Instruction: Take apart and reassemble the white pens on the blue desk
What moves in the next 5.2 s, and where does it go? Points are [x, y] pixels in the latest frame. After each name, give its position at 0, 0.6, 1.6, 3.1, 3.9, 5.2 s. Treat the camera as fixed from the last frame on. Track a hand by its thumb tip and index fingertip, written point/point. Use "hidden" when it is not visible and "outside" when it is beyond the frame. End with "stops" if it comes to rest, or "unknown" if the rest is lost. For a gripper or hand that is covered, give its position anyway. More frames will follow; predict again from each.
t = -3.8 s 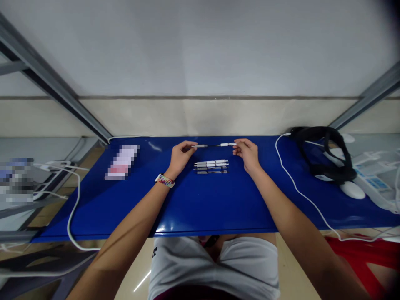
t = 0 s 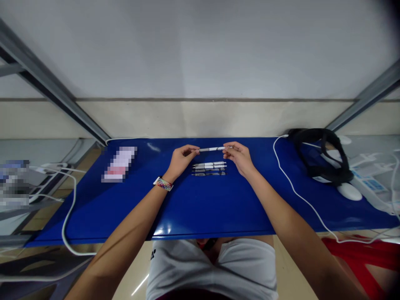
right hand: [224, 148]/[225, 146] [230, 144]/[223, 144] stops

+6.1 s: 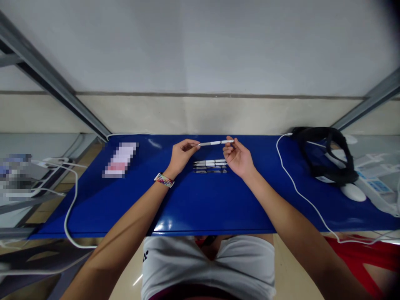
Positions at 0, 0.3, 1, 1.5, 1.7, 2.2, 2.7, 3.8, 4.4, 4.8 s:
white pen with gray grip: [216, 142] [214, 142] [211, 155] [211, 158] stops
dark translucent pen: [209, 172] [209, 172] [209, 172] [209, 172] [209, 172] [209, 172] [209, 172] [207, 176] [211, 156] [214, 149]
left hand: [201, 147]/[200, 144] [200, 147]/[199, 144] [200, 154]/[202, 155] [199, 159]/[202, 160] [201, 154]/[203, 155] [206, 151]/[208, 156] [205, 152]/[209, 158] [195, 147]/[200, 151] [209, 152]/[210, 154] [206, 150]/[207, 151]
right hand: [233, 137]/[229, 138] [232, 138]/[226, 137] [223, 155]/[220, 154] [222, 157]/[219, 158] [221, 157]/[218, 158] [217, 154]/[213, 155] [217, 158]/[211, 160] [210, 179]/[208, 178] [216, 158]/[215, 159] [226, 145]/[227, 148]

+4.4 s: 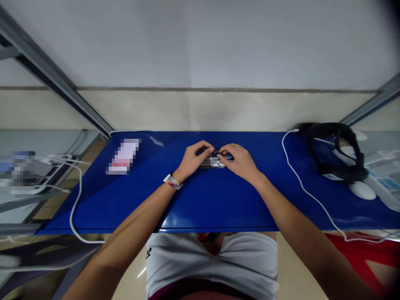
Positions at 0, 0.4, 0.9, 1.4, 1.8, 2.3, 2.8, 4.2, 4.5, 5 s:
dark translucent pen: [215, 152] [218, 145] [217, 144] [217, 145] [216, 147] [215, 145] [215, 144] [217, 140] stops
left hand: [213, 149]/[214, 151] [210, 147]/[211, 148] [207, 147]/[211, 145] [206, 146]/[206, 151] [205, 144]/[200, 156] [207, 147]/[207, 149] [206, 144]/[207, 146] [198, 142]/[201, 138] stops
right hand: [220, 155]/[219, 155] [231, 142]/[231, 144] [231, 142]/[231, 142] [230, 143]/[230, 143] [228, 145]/[228, 144] [228, 144]/[228, 143] [229, 143]/[229, 142] [239, 137]/[239, 138] stops

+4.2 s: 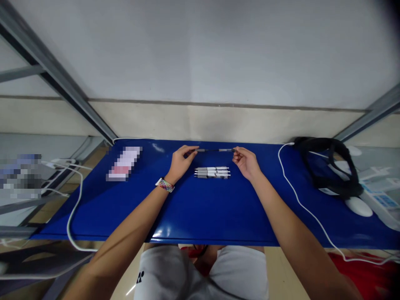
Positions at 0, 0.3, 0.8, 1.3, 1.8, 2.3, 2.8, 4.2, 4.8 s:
left hand: [197, 151]/[200, 147] [196, 151]/[199, 147] [197, 151]/[200, 148] [200, 153]/[202, 149] [204, 155]/[203, 154] [200, 152]/[201, 143] [202, 155]/[204, 151] stops
right hand: [236, 148]/[236, 149] [238, 145]/[239, 147] [237, 147]/[238, 149] [233, 149]/[233, 149] [227, 152]/[226, 152] [226, 152]/[226, 152] [226, 152]/[225, 152] [232, 149]/[230, 146] [233, 149]/[230, 146]

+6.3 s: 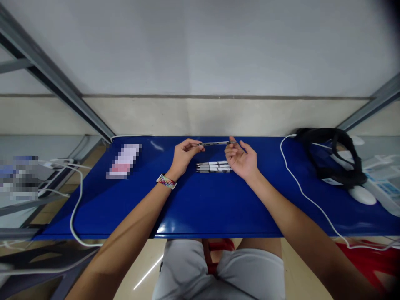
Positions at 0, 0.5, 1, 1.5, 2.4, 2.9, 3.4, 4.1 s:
dark translucent pen: [216, 143] [218, 144] [216, 145] [216, 145] [215, 145] [216, 146] [216, 144] [214, 158]
left hand: [204, 147]/[201, 145] [205, 148]/[203, 146] [205, 148]/[202, 144] [203, 147]/[202, 144] [204, 148]/[202, 145] [204, 148]/[203, 145] [203, 148]/[202, 145] [203, 161]/[205, 160]
right hand: [236, 142]/[232, 138] [237, 141]/[235, 139] [236, 142]/[229, 138] [233, 145]/[228, 139] [233, 144]/[230, 140] [234, 145]/[232, 141] [237, 141]/[229, 139] [225, 158]/[223, 157]

